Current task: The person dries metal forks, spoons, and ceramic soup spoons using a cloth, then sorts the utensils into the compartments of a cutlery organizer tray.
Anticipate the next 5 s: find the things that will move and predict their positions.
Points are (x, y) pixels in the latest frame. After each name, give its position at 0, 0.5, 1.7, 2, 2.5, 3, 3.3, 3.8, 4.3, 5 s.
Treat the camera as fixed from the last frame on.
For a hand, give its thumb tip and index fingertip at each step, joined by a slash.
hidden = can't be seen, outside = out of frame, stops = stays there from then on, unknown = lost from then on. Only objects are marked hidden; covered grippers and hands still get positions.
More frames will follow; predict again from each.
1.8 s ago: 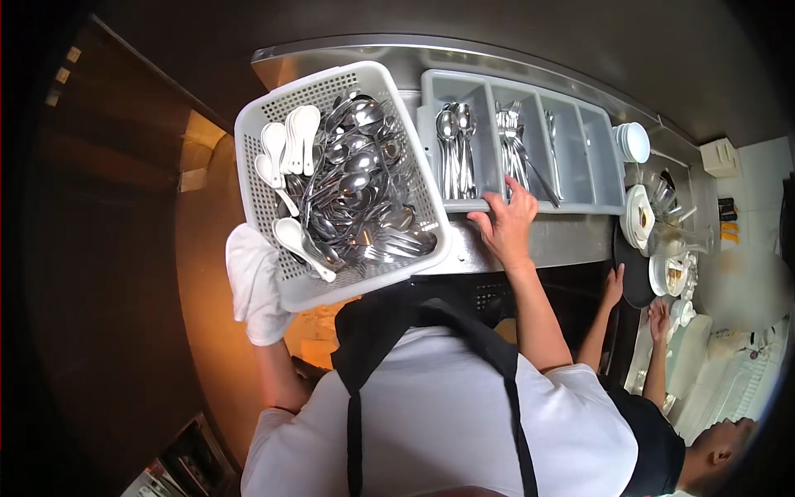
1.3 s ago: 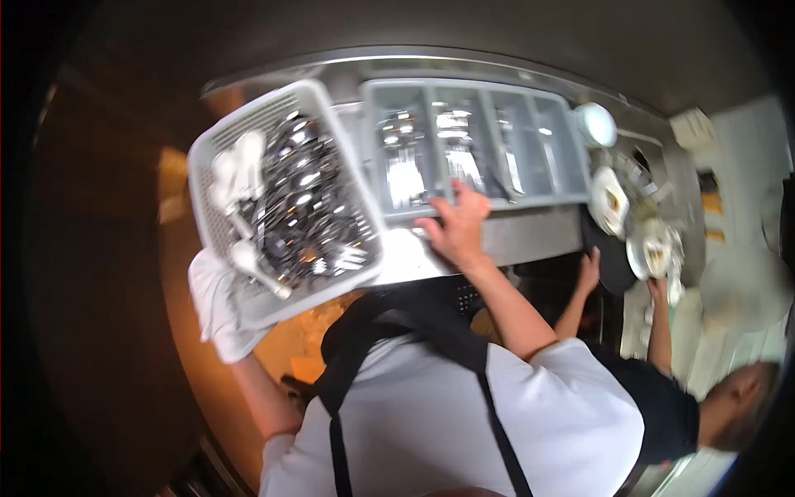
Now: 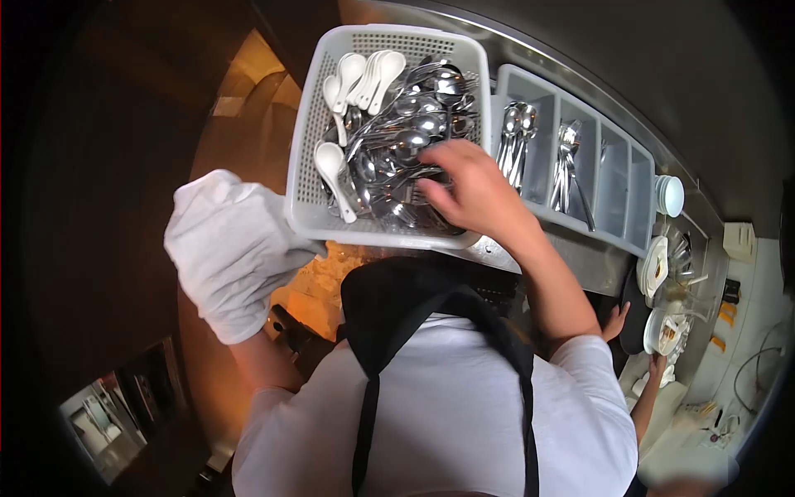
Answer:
white drying cloth: (230, 251) (241, 257) (334, 201) (370, 208) (372, 220) (427, 244) (441, 252) (441, 257) (460, 256) (513, 234)
large stack of white ceramic soup spoons: (379, 77) (377, 63) (392, 55) (383, 90) (405, 131) (488, 201) (501, 252) (507, 253) (509, 222) (482, 98)
left hand: (259, 216)/(249, 205) (264, 228)/(256, 221) (356, 208)/(363, 191) (424, 144)/(432, 119) (429, 184)/(433, 153) (477, 191)/(497, 194) (497, 221)/(507, 222) (492, 251)/(499, 247) (505, 257)/(506, 249) (472, 169)/(458, 55)
right hand: (428, 183)/(430, 162) (351, 91)/(380, 78) (383, 79)/(412, 32) (405, 149)/(423, 69) (437, 202)/(458, 133) (491, 169)/(493, 131) (530, 225)/(523, 199) (551, 231)/(536, 206) (529, 193)/(514, 177) (549, 282)/(539, 231)

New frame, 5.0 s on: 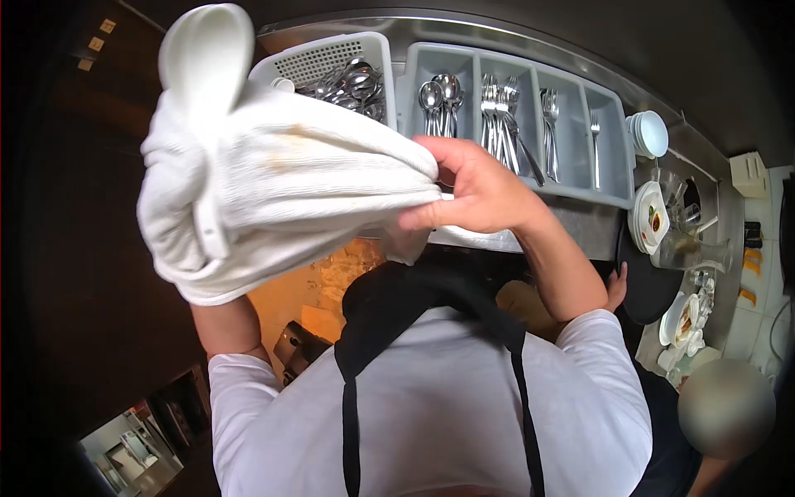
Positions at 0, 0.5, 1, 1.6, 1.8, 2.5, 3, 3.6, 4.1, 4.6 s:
white drying cloth: (286, 186) (256, 210) (367, 208) (399, 206) (439, 200) (528, 193) (527, 202) (517, 213) (493, 207) (472, 215)
large stack of white ceramic soup spoons: (205, 106) (115, 151) (177, 128) (420, 150) (460, 156) (573, 145) (560, 167) (497, 155) (496, 160) (478, 158)
white ceramic soup spoon: hidden hidden hidden hidden hidden (621, 160) (626, 158) (626, 158) (626, 158) (601, 150)
left hand: (175, 154)/(193, 89) (110, 206)/(132, 137) (167, 161)/(187, 127) (451, 208)/(452, 203) (468, 215)/(462, 223) (571, 194)/(571, 195) (561, 199)/(554, 200) (510, 190)/(513, 164) (514, 196)/(515, 172) (500, 194)/(500, 169)
right hand: (402, 235)/(384, 184) (457, 280)/(449, 233) (518, 172)/(496, 154) (454, 151)/(462, 133) (503, 139)/(517, 127) (610, 162)/(599, 157) (585, 190)/(573, 174) (530, 246)/(529, 211) (505, 215)/(508, 202) (596, 176)/(599, 171)

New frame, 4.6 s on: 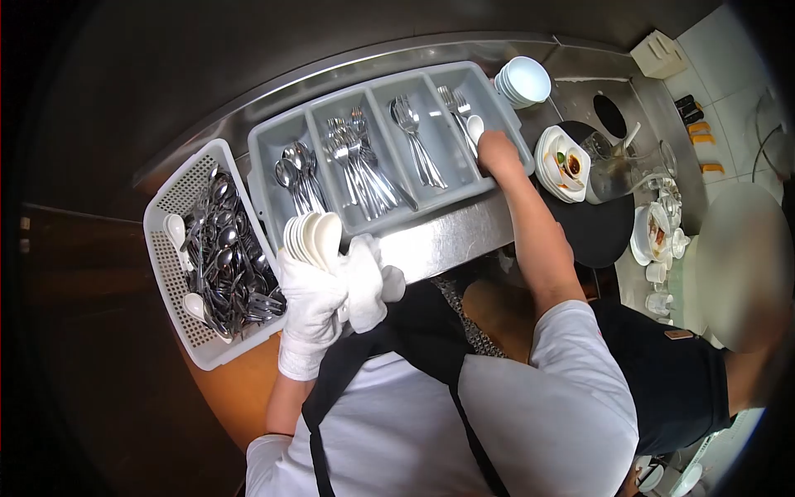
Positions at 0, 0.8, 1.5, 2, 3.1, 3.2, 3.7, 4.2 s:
white drying cloth: (333, 298) (311, 317) (312, 319) (307, 308) (349, 311) (346, 318) (326, 282) (361, 256)
large stack of white ceramic soup spoons: (314, 242) (288, 265) (299, 263) (279, 252) (75, 287) (108, 266) (325, 234) (366, 203)
white ceramic soup spoon: (476, 129) (465, 89) (465, 122) (469, 142) stops
small bunch of metal forks: (458, 112) (464, 109) (437, 139) (413, 139) (409, 117) stops
left hand: (348, 266)/(343, 238) (321, 292)/(316, 266) (328, 294)/(322, 265) (310, 299)/(298, 252) (169, 284)/(153, 244) (195, 283)/(180, 241) (363, 274)/(362, 261) (386, 250)/(374, 265)
right hand: (484, 156)/(486, 148) (464, 116)/(474, 108) (463, 120)/(472, 141) (417, 156)/(423, 147) (459, 297)/(430, 278) (445, 305)/(420, 285) (345, 249)/(350, 229) (391, 173)/(394, 165)

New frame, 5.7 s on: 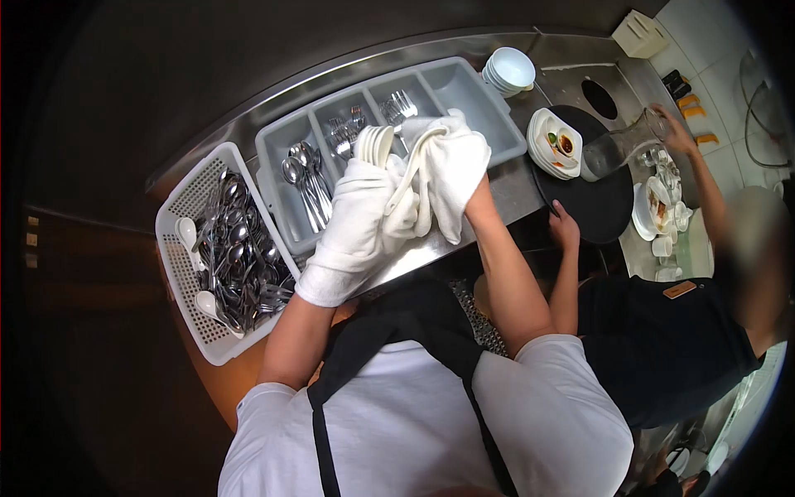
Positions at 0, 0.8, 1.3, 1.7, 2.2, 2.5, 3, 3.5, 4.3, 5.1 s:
white drying cloth: (391, 205) (396, 205) (401, 202) (401, 202) (403, 198) stops
large stack of white ceramic soup spoons: (375, 147) (396, 129) (411, 143) (412, 137) (408, 137) (408, 134) (403, 128) (406, 134) (419, 132) (454, 110)
left hand: (403, 191)/(399, 204) (424, 180)/(428, 182) (429, 186)/(418, 194) (429, 175)/(426, 183) (421, 166)/(419, 164) (425, 181)/(420, 174) (418, 163)/(416, 166) (423, 180)/(424, 175) (434, 167)/(435, 176) (430, 185)/(426, 181)
right hand: (425, 143)/(427, 135) (418, 162)/(413, 153) (432, 151)/(433, 151) (446, 127)/(446, 129) (438, 134)/(431, 140) (437, 133)/(435, 117) (457, 122)/(443, 129) (442, 122)/(443, 114) (435, 131)/(438, 122) (433, 136)/(437, 122)

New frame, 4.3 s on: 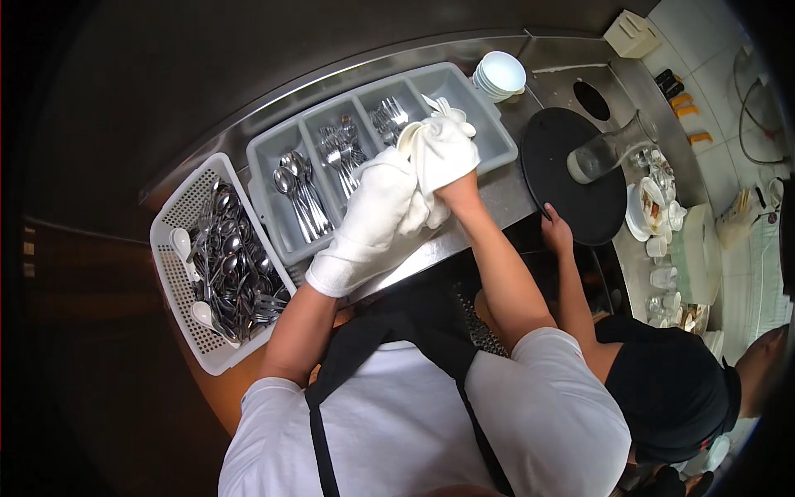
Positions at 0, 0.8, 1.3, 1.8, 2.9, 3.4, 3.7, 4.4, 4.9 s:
white drying cloth: (391, 205) (395, 206) (395, 215) (287, 297) (204, 391) (199, 397) stops
large stack of white ceramic soup spoons: (409, 140) (445, 118) stops
small stack of white ceramic soup spoons: (183, 250) (183, 250) (183, 250) (183, 250) (183, 250) (175, 244) (175, 236) (165, 222) (175, 291)
left hand: (423, 178)/(424, 186) (420, 194)/(416, 190) (412, 167)/(425, 209) (242, 280)/(241, 261) (190, 369)/(196, 367) (188, 377)/(194, 372) (182, 389)/(184, 369) (197, 386)/(192, 371) (188, 381)/(188, 366)
right hand: (423, 140)/(427, 131) (421, 146)/(426, 131) (450, 125)/(437, 140) (377, 247)/(368, 232) (186, 240)/(187, 237) (183, 265)/(190, 247) (186, 268)/(190, 251) (159, 234)/(161, 229) (183, 314)/(193, 305)

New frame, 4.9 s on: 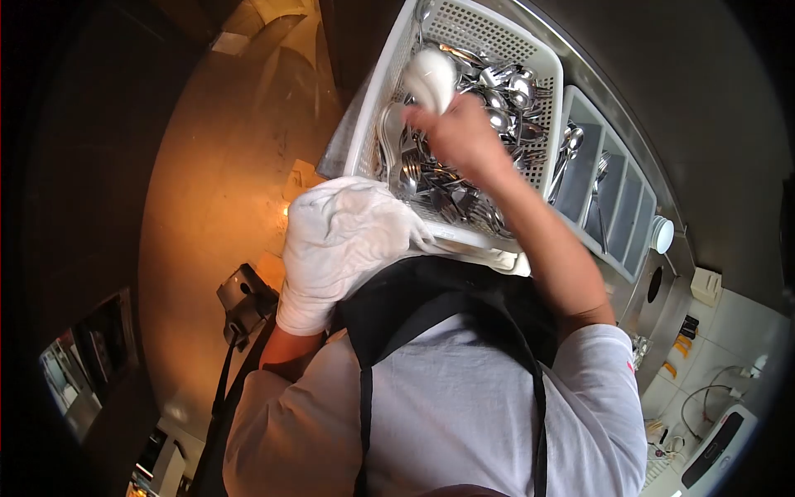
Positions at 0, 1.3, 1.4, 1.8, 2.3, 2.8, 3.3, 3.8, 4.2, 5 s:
white drying cloth: (345, 242) (384, 258) (394, 270) (500, 262) (559, 270) (567, 273) (655, 276) (632, 282) (579, 270) (595, 274)
small stack of white ceramic soup spoons: (431, 82) (484, 115) (475, 151) (533, 182) (584, 214) (618, 239) (728, 217) (708, 105) (621, 229) (630, 242)
small stack of white ceramic soup spoons: (393, 137) (459, 125) (458, 159) (516, 182) (570, 207) (607, 227) (736, 222) (726, 105) (619, 208) (624, 231)
left hand: (389, 219)/(391, 189) (429, 231)/(417, 204) (442, 210)/(443, 201) (534, 227)/(554, 199) (588, 251)/(591, 239) (587, 284)/(583, 285) (677, 287)/(698, 226) (692, 187)/(676, 93) (600, 266)/(603, 252) (606, 287)/(609, 290)
right hand: (410, 112)/(423, 116) (452, 140)/(448, 116) (456, 193)/(464, 140) (514, 246)/(564, 190) (627, 273)/(618, 199) (625, 242)/(611, 195) (633, 304)/(635, 279) (636, 281)/(633, 262) (592, 257)/(600, 231) (612, 250)/(622, 235)

